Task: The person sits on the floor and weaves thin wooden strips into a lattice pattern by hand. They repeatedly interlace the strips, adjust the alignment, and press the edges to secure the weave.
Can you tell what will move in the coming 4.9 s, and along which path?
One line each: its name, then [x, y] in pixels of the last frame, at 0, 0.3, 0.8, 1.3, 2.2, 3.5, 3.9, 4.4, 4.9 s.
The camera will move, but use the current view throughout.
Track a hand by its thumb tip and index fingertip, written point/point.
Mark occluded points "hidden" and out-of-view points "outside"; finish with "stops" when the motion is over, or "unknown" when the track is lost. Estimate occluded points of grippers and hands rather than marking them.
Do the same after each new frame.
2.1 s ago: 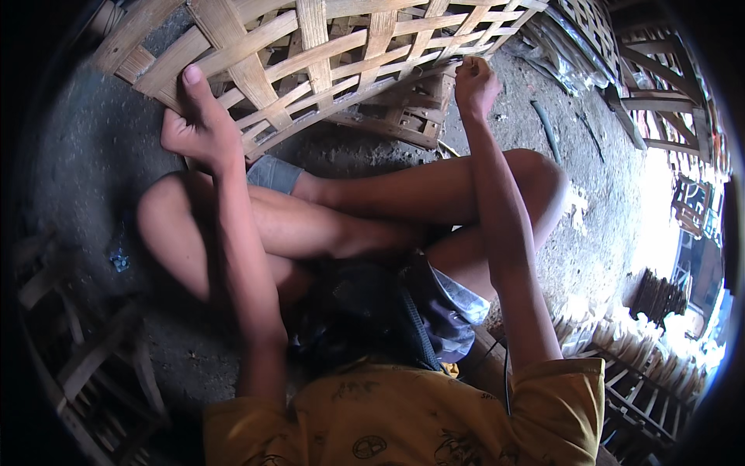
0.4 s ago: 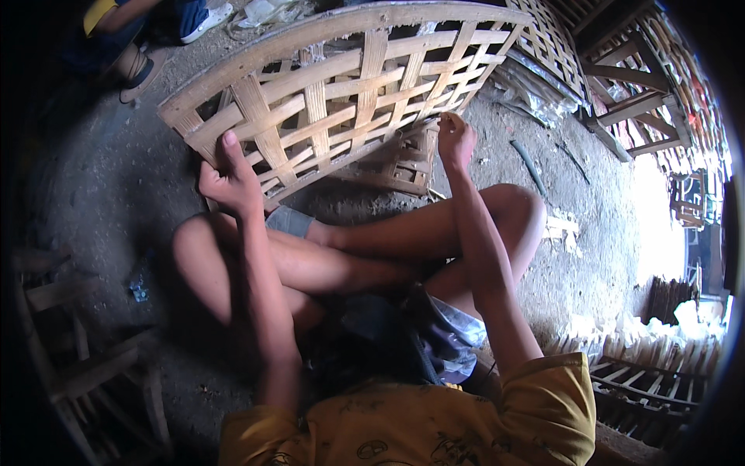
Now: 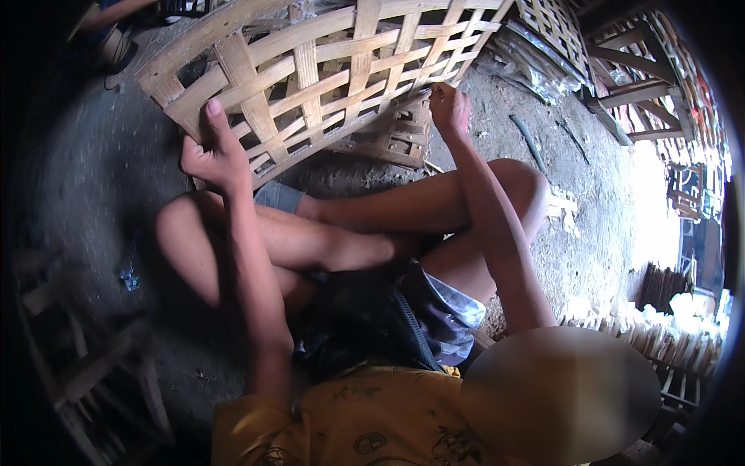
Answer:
woven bamboo lattice panel: [335, 70] [344, 66] [333, 60] [308, 67] [311, 85] [312, 63] stops
small hand tool: [431, 90] [443, 90] [464, 92] [449, 96] [415, 92] [440, 82] [451, 73] [426, 77] [411, 75]
left hand: [213, 101]/[215, 110] [221, 102]/[221, 118] [203, 115]/[206, 121] [206, 95]/[195, 108] [240, 119]/[203, 120] [303, 119]/[304, 99] [308, 117]/[308, 96] [314, 120]/[313, 98] [314, 120]/[314, 99]
right hand: [433, 87]/[435, 91] [429, 89]/[428, 87] [462, 90]/[458, 92] [444, 92]/[442, 95] [405, 94]/[408, 91] [445, 77]/[435, 82] [462, 72]/[449, 73] [429, 76]/[423, 76] [417, 79]/[415, 76]

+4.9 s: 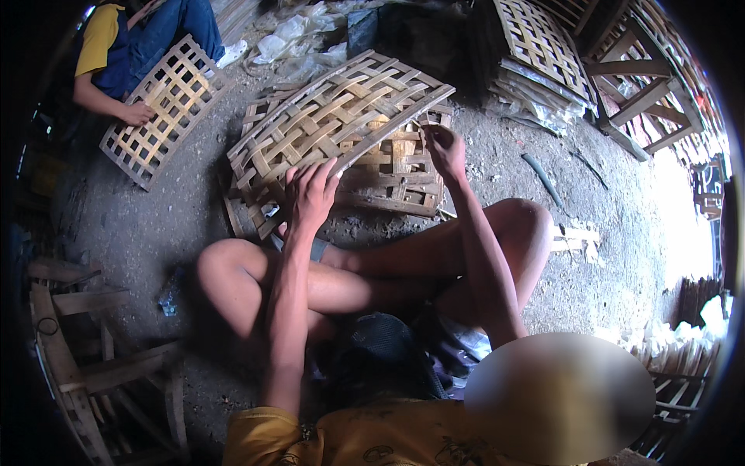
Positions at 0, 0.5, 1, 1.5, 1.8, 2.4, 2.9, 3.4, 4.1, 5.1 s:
left hand: [336, 177]/[334, 159] [336, 177]/[334, 159] [337, 178]/[335, 160] [335, 178]/[333, 160] [335, 179]/[333, 161] [332, 181]/[329, 164] [335, 182]/[332, 165] [339, 183]/[335, 166] [332, 185]/[327, 170] [329, 181]/[321, 170]
right hand: [426, 132]/[425, 128] [426, 135]/[424, 127] [426, 126]/[426, 123] [440, 126]/[439, 123] [426, 125]/[426, 121] [445, 129]/[444, 126] [426, 129]/[424, 124] [430, 122]/[430, 118] [495, 126]/[490, 134] [433, 127]/[436, 126]

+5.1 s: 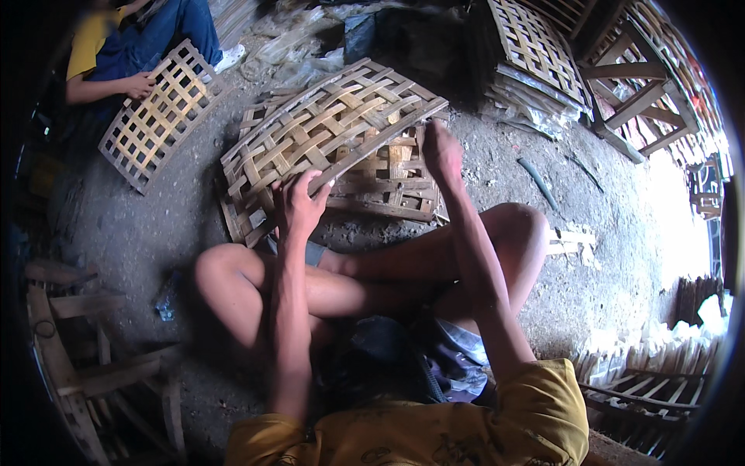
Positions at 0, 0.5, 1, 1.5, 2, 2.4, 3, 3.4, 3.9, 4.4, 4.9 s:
woven bamboo lattice panel: [327, 132] [331, 131] [329, 132] [334, 133] [334, 132] [336, 132] [334, 133] [340, 133] [340, 135] [305, 118] [298, 154]
left hand: [326, 187]/[318, 176] [325, 188]/[316, 178] [327, 189]/[319, 178] [328, 190]/[319, 181] [327, 188]/[318, 180] [326, 189]/[316, 181] [330, 193]/[319, 183] [341, 194]/[331, 185] [338, 191]/[326, 185] [243, 157]/[232, 162] [231, 202]/[211, 205]
right hand: [430, 133]/[432, 132] [419, 136]/[424, 142] [444, 133]/[446, 133] [433, 131]/[436, 136] [438, 132]/[431, 143] [436, 131]/[432, 139] [440, 133]/[445, 129] [458, 132]/[460, 134] [479, 128]/[477, 133] [550, 161]/[548, 155] [453, 109]/[446, 98]

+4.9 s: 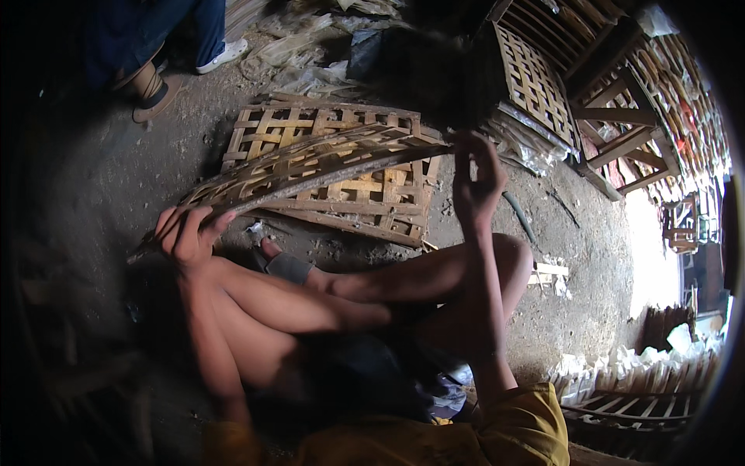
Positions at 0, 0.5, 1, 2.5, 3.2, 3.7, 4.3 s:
woven bamboo lattice panel: [305, 169] [332, 177] [335, 176] [318, 176] [309, 182] [319, 179] [326, 188]
left hand: [228, 211]/[206, 211] [218, 222]/[201, 214] [223, 223]/[204, 216] [227, 213]/[209, 218] [234, 215]/[214, 221] [245, 217]/[221, 225] [246, 205]/[226, 216]
right hand: [463, 147]/[460, 135] [446, 185]/[451, 173] [446, 186]/[445, 176] [430, 193]/[426, 181] [437, 191]/[440, 189] [431, 187]/[434, 187] [428, 195]/[422, 194]

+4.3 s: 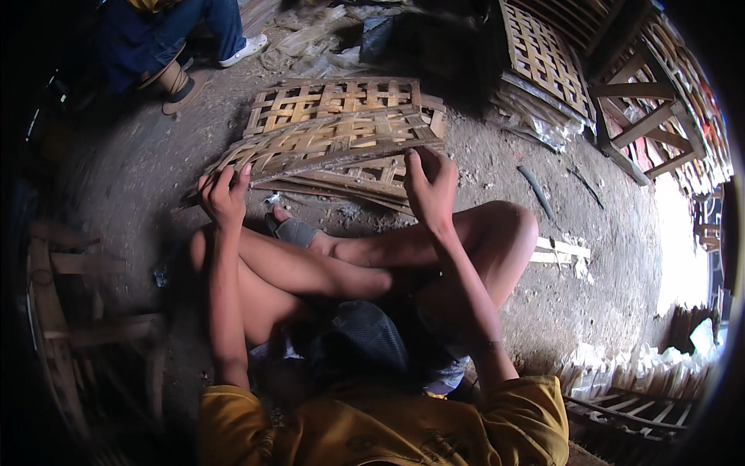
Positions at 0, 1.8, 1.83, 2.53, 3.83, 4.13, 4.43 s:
woven bamboo lattice panel: [320, 146] [326, 186] [328, 189] [287, 184] [285, 186] [293, 183] [300, 188]
small hand tool: hidden [544, 145] [543, 148] [282, 155] [186, 167] [222, 165] [259, 159]
left hand: [254, 165]/[237, 176] [329, 177]/[282, 167] [329, 178]/[282, 168] [209, 141]/[216, 158] [174, 161]/[214, 158] [179, 158]/[211, 158] [177, 159]/[206, 158]
right hand: [414, 148]/[412, 150] [536, 165]/[516, 156] [533, 159]/[513, 148] [286, 167]/[271, 155] [202, 164]/[191, 164] [230, 164]/[220, 159] [265, 154]/[262, 150]

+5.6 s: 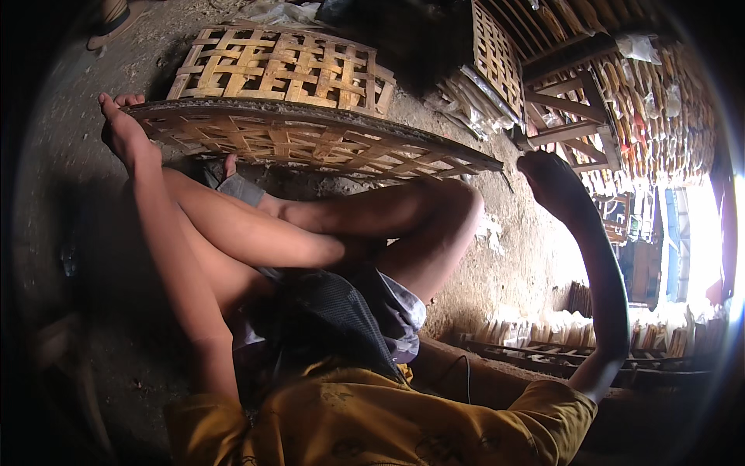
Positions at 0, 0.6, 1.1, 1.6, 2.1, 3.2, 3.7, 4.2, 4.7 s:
woven bamboo lattice panel: [309, 137] [318, 138] [326, 145] [329, 143] [298, 131] [296, 138] [315, 143] [308, 140] [289, 129]
small hand tool: [520, 142] [523, 112] hidden hidden hidden hidden hidden hidden hidden
left hand: [104, 99]/[133, 97] [101, 100]/[128, 102] [102, 98]/[128, 99] [93, 109]/[119, 105] [103, 88]/[127, 85] [108, 93]/[133, 96] [101, 96]/[123, 96] [101, 94]/[124, 94] [149, 82]/[146, 75]
right hand: [531, 173]/[528, 170] [519, 110]/[517, 103] [462, 176]/[464, 171] [463, 216]/[465, 213] [330, 142]/[330, 139] [318, 130]/[317, 129] [378, 141]/[376, 141] [433, 179]/[431, 178] [472, 98]/[470, 103]

